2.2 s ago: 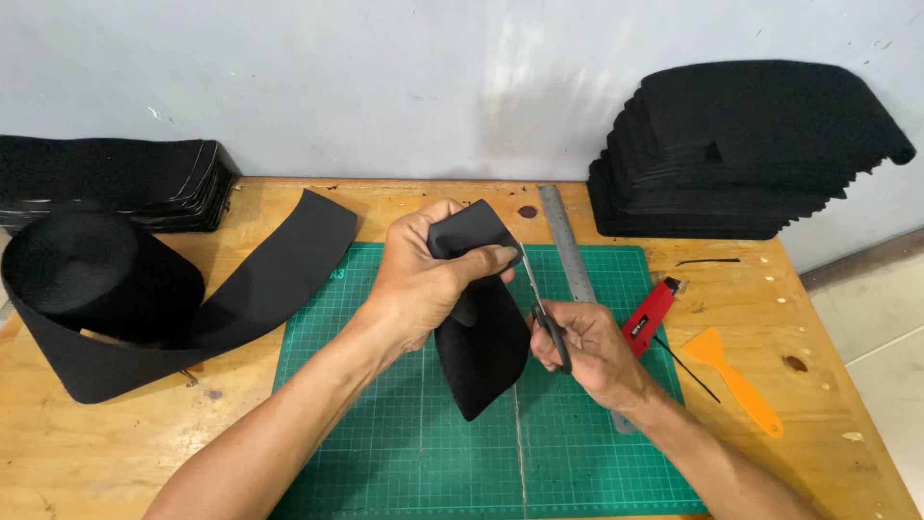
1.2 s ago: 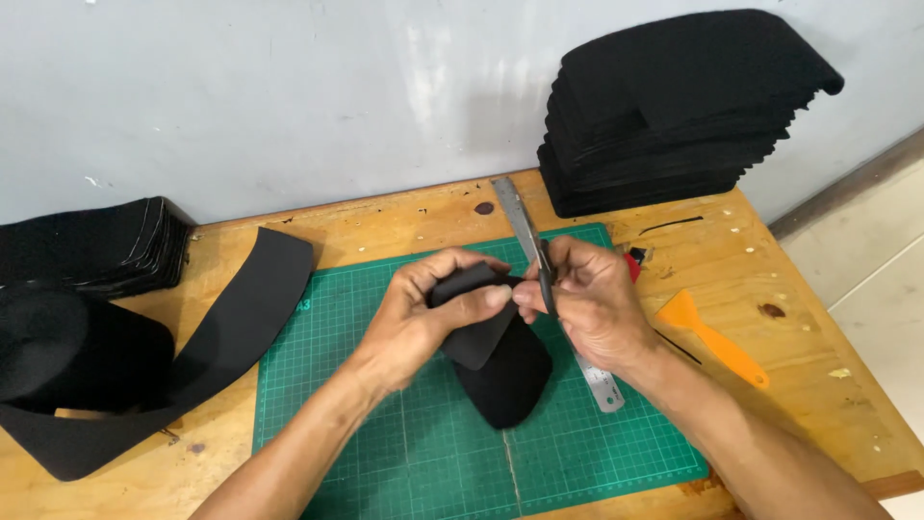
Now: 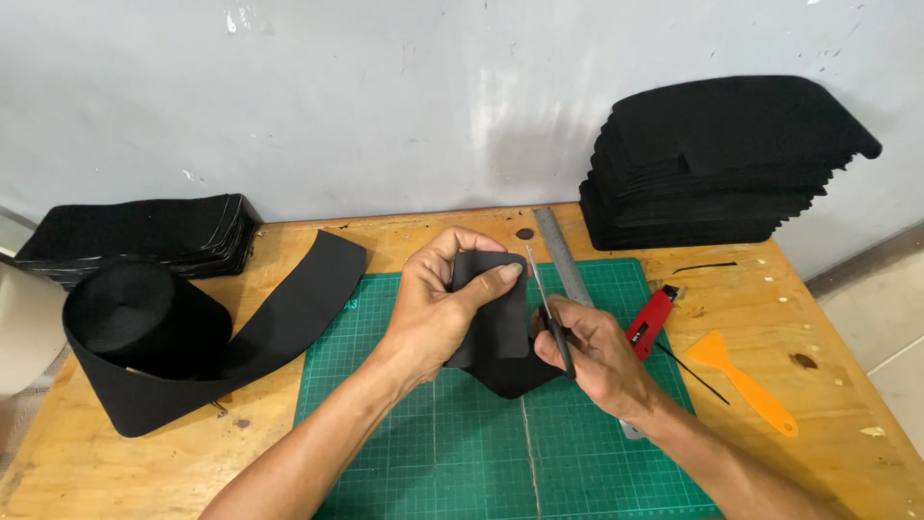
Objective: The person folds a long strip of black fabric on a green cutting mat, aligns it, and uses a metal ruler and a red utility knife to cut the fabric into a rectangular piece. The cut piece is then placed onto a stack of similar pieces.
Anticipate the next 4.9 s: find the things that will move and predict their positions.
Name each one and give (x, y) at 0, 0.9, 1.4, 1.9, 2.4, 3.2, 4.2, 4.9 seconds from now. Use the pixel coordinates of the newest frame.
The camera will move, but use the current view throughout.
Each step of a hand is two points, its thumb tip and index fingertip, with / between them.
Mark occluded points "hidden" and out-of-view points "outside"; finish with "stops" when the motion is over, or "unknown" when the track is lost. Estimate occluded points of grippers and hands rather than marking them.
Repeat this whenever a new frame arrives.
black rectangular fabric piece: (494, 324) (489, 317) (465, 304) (426, 284) (405, 317) (453, 299) (526, 288) (522, 278)
black-handled scissors: (549, 315) (561, 293) (616, 280) (609, 288) (595, 285) (610, 289) stops
left hand: (514, 269)/(503, 253) (495, 253)/(488, 248) (437, 218)/(432, 245) (381, 193)/(387, 220) (403, 214)/(407, 238) (417, 225)/(439, 246) (469, 247)/(476, 239) (434, 226)/(439, 235)
right hand: (529, 335)/(543, 356) (532, 314)/(541, 323) (624, 306)/(647, 287) (619, 318)/(634, 305) (613, 312)/(607, 311) (527, 332)/(530, 283) (584, 276)/(595, 261) (595, 282)/(605, 259)

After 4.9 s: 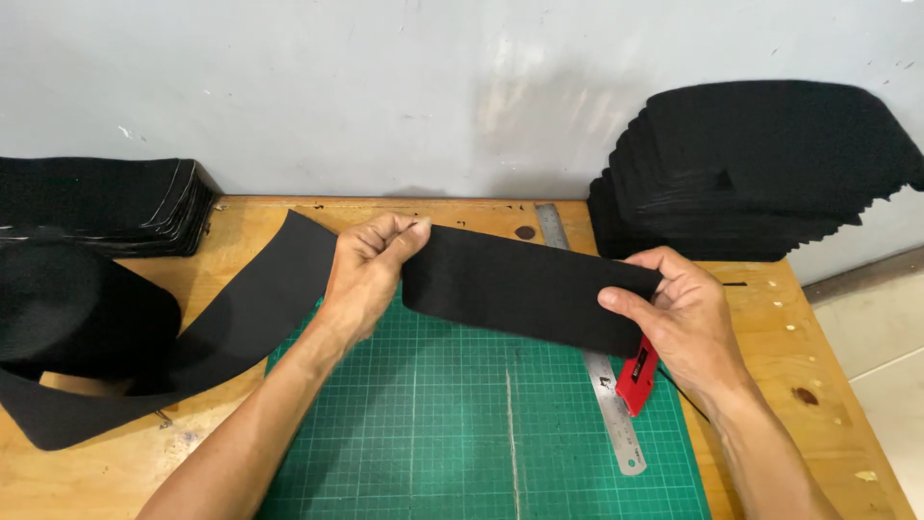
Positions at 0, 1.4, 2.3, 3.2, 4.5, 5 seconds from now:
black rectangular fabric piece: (523, 289) (674, 253) (874, 124) (818, 115) (783, 123) (734, 134)
left hand: (426, 222)/(432, 234) (502, 256)/(502, 241) (769, 236)/(770, 92) (700, 176)/(683, 106) (716, 176)/(696, 107) (706, 180)/(692, 105)
right hand: (603, 299)/(616, 273) (796, 229)/(816, 232) outside (885, 111)/(909, 97) (755, 158)/(783, 95) (731, 177)/(762, 92)

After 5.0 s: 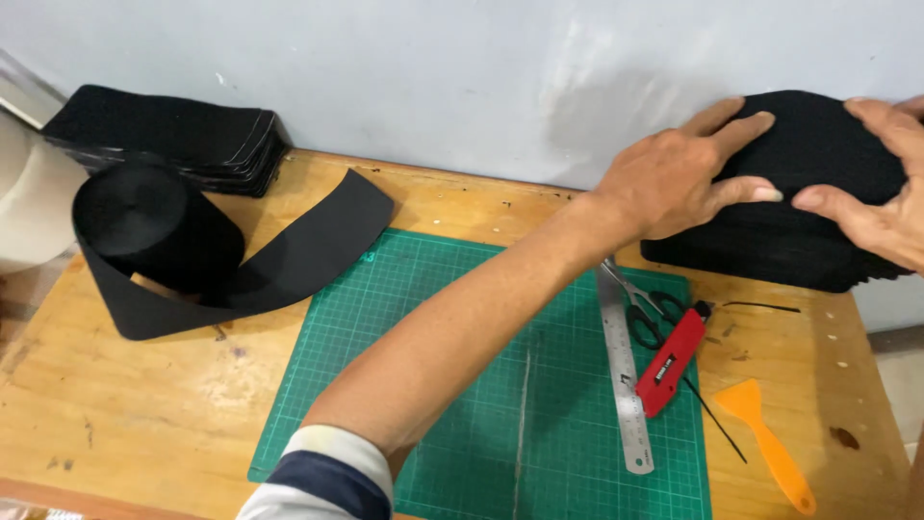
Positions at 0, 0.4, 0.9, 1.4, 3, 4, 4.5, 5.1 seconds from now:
black rectangular fabric piece: (808, 144) (792, 131) (792, 131) (792, 131) hidden hidden hidden hidden
long black fabric strip on a roll: (289, 263) (289, 263) (249, 281) (304, 329) (406, 403) (371, 391) (421, 400) (387, 372)
left hand: (769, 191)/(768, 111) (639, 222)/(640, 146) (390, 266)/(346, 218) (426, 364)/(428, 357) (223, 211)/(118, 139) (173, 331)/(11, 303) (403, 417)/(412, 361) (471, 431)/(493, 361)
right hand: (801, 194)/(853, 107) (784, 229)/(807, 229) (640, 435)/(667, 391) (574, 481)/(599, 414) (627, 484)/(629, 468) (637, 496)/(648, 475) (606, 487)/(617, 474) (639, 440)/(634, 431)

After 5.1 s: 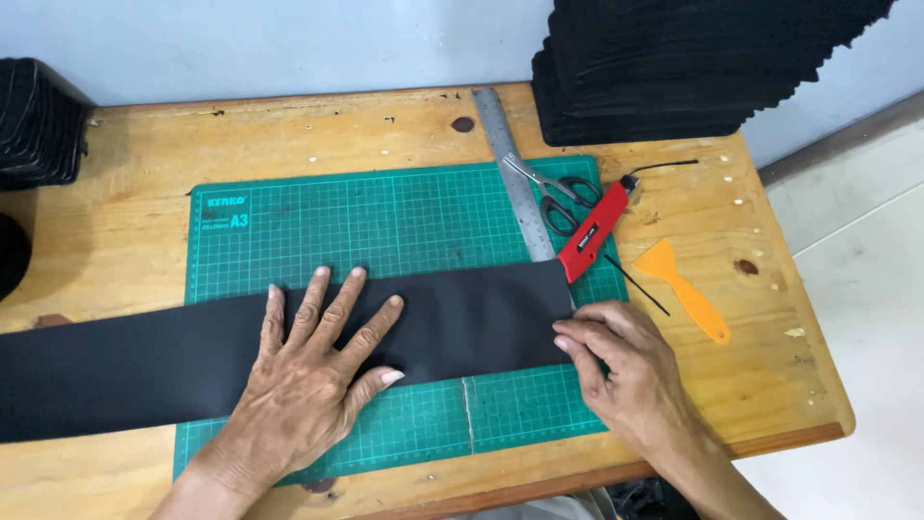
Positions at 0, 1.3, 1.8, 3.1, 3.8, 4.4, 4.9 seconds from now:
long black fabric strip on a roll: (289, 347) (305, 346) (321, 338) (342, 330) (371, 329) (376, 330) (385, 331)
red utility knife: (595, 230) (595, 230) (593, 227) (599, 202) stops
left hand: (395, 379)/(398, 301) (427, 379)/(432, 309) (498, 374)/(499, 317) (547, 364)/(561, 304) (551, 371)/(574, 298) (573, 357)/(582, 301) (585, 361)/(596, 289)
right hand: (561, 334)/(556, 326) (560, 331)/(549, 311) (598, 280)/(587, 260) (587, 322)/(581, 300) (600, 350)/(585, 299) (605, 348)/(589, 305) (607, 346)/(594, 311)

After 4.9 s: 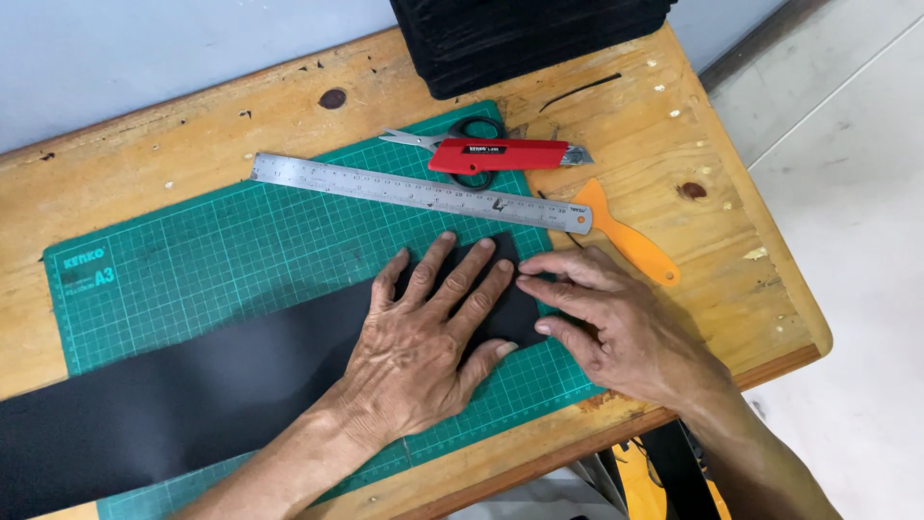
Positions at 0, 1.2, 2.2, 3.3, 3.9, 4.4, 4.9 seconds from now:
long black fabric strip on a roll: (267, 373) (268, 373) (191, 403) (204, 401) (239, 386) (265, 375) (266, 373)
left hand: (510, 347)/(508, 264) (511, 345)/(505, 262) (300, 376)/(294, 318) (294, 379)/(294, 326) (294, 376)/(296, 320) (305, 377)/(314, 312) (483, 346)/(502, 285)

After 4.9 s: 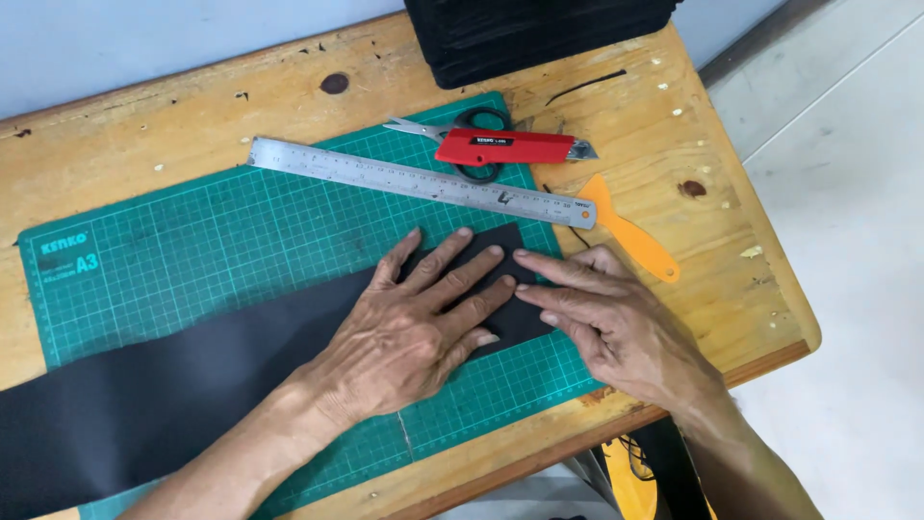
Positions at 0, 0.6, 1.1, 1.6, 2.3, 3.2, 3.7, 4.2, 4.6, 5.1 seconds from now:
long black fabric strip on a roll: (267, 368) (271, 364) (265, 364) (240, 366) (251, 363) (251, 374) (216, 387) (164, 408) (159, 407) (187, 403)
left hand: (489, 340)/(509, 279) (497, 352)/(515, 280) (498, 353)/(516, 283) (498, 355)/(514, 281) (498, 353)/(516, 285) (499, 354)/(511, 285) (464, 354)/(476, 279) (333, 410)/(346, 328) (332, 411)/(346, 329) (340, 405)/(349, 328)
right hand: (546, 311)/(512, 292) (542, 308)/(521, 286) (532, 319)/(519, 285) (532, 324)/(507, 274) (559, 291)/(549, 247) (524, 325)/(515, 295) (531, 321)/(507, 301) stops

